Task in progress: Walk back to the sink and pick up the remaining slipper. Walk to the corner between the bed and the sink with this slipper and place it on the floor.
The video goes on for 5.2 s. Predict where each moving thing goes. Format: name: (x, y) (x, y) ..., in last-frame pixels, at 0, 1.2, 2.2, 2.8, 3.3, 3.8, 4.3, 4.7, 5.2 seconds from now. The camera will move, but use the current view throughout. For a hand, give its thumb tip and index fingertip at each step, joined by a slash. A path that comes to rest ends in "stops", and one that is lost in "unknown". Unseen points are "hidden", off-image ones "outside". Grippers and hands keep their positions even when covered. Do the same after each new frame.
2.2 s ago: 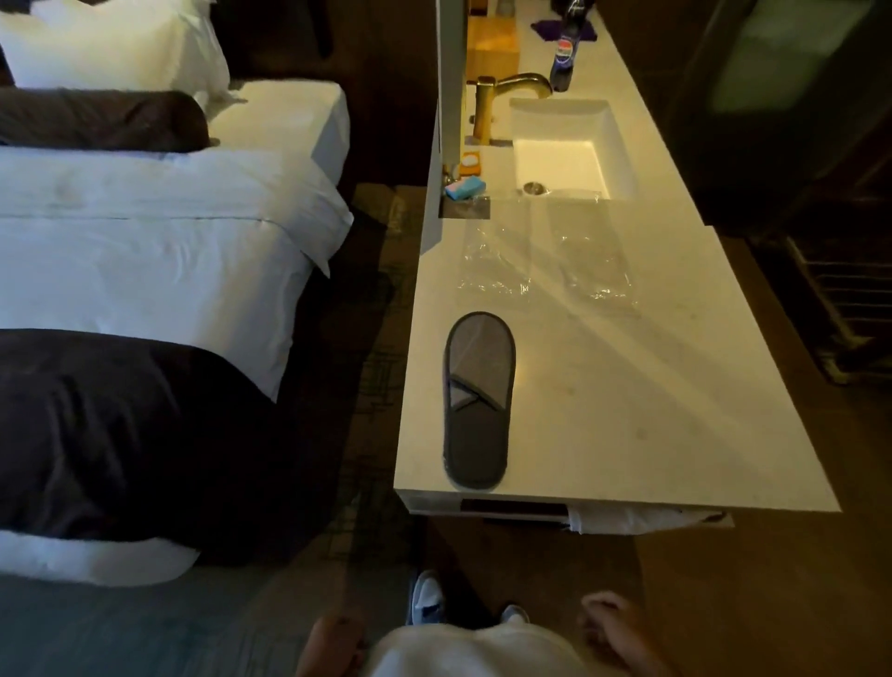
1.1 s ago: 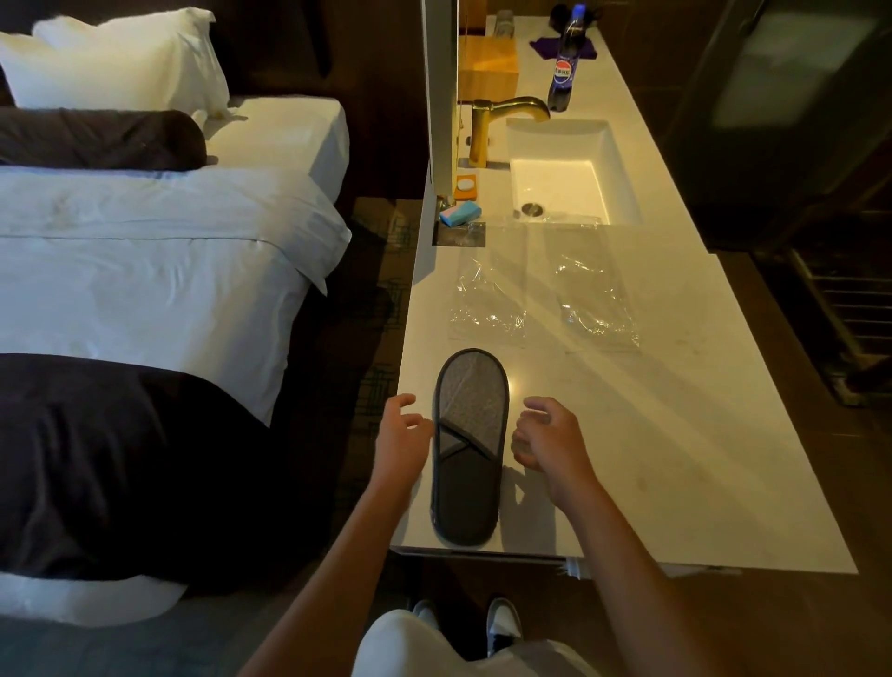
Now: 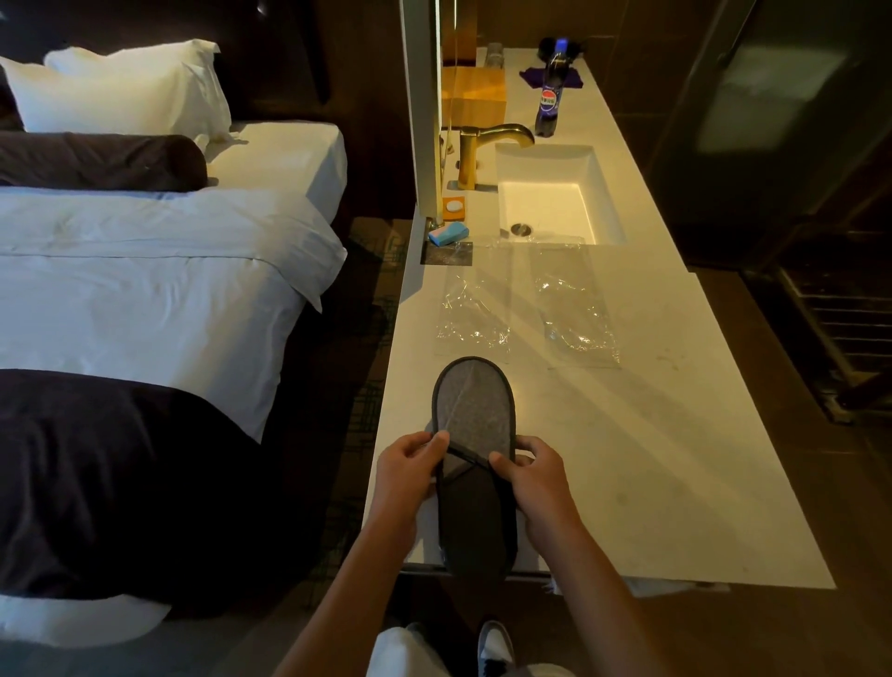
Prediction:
grey slipper with dark trim: (475, 466) (311, 464) (239, 324) (283, 228) (299, 169) (330, 155) (346, 157) (360, 198) (384, 276)
grey slipper with dark trim: (472, 472) (310, 470) (238, 329) (282, 231) (298, 172) (329, 158) (345, 160) (359, 200) (383, 278)
left hand: (445, 436)/(441, 435) (276, 442)/(288, 443) (213, 297)/(223, 303) (263, 203)/(269, 208) (284, 148)/(287, 150) (315, 132)/(319, 137) (333, 135)/(337, 139) (349, 182)/(352, 183) (375, 265)/(377, 265)
right hand: (491, 452)/(502, 438) (318, 432)/(326, 417) (247, 294)/(252, 288) (291, 196)/(298, 197) (309, 145)/(317, 143) (337, 127)/(351, 135) (352, 131)/(366, 141) (363, 176)/(376, 185) (389, 264)/(392, 263)

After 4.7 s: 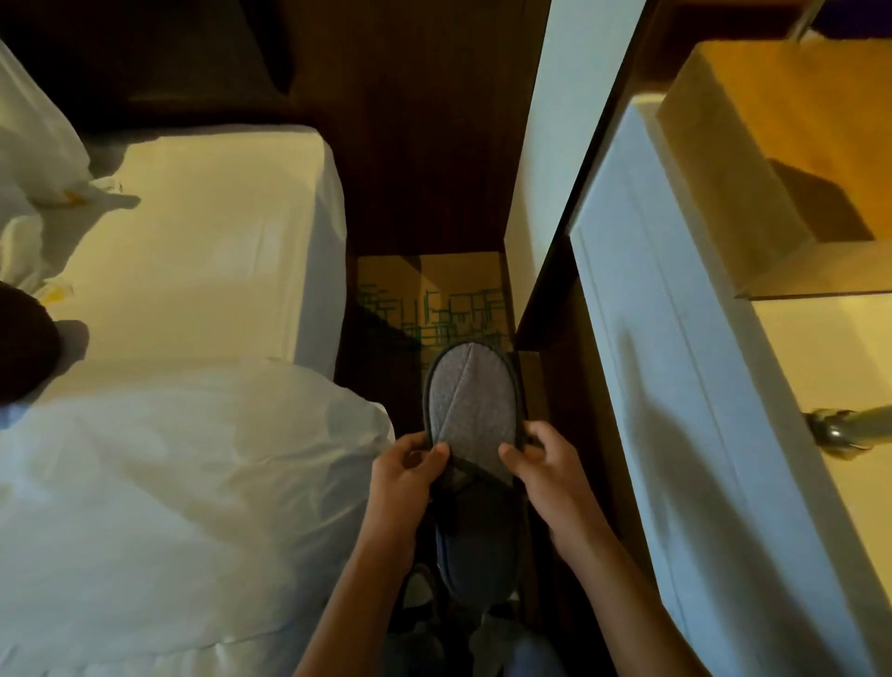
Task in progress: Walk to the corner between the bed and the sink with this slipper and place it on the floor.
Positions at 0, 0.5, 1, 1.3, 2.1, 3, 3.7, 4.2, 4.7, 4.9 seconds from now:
grey slipper with dark trim: (475, 472) (473, 474) (474, 481) (473, 480) (471, 472) (493, 468) (488, 480) (465, 488) stops
grey slipper with dark trim: (472, 477) (471, 476) (473, 482) (471, 481) (465, 472) (465, 468) (462, 424) (455, 444) stops
left hand: (444, 446)/(451, 443) (457, 461)/(458, 456) (460, 471)/(462, 469) (464, 471)/(465, 471) (466, 463)/(467, 462) (456, 457)/(452, 442) (465, 404)/(465, 397) (458, 429)/(460, 422) stops
right hand: (491, 440)/(509, 419) (485, 458)/(490, 453) (482, 469)/(487, 465) (481, 468)/(485, 463) (473, 465)/(468, 459) (497, 457)/(494, 451) (498, 485)/(501, 476) (465, 505)/(473, 496) (465, 500)/(464, 501) (465, 499)/(462, 500)

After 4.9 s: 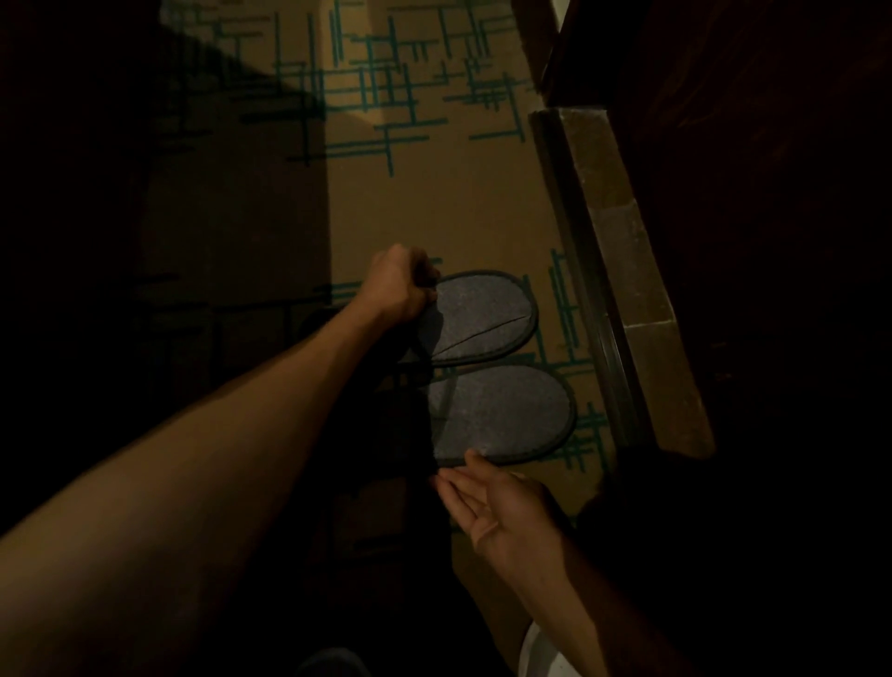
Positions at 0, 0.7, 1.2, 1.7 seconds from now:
left hand: (429, 292)/(430, 279) (432, 294)/(435, 282) (439, 293)/(430, 282) (391, 334)/(393, 328)
right hand: (455, 456)/(447, 460) (443, 451)/(439, 461) (449, 452)/(435, 470) (538, 534)/(527, 535)

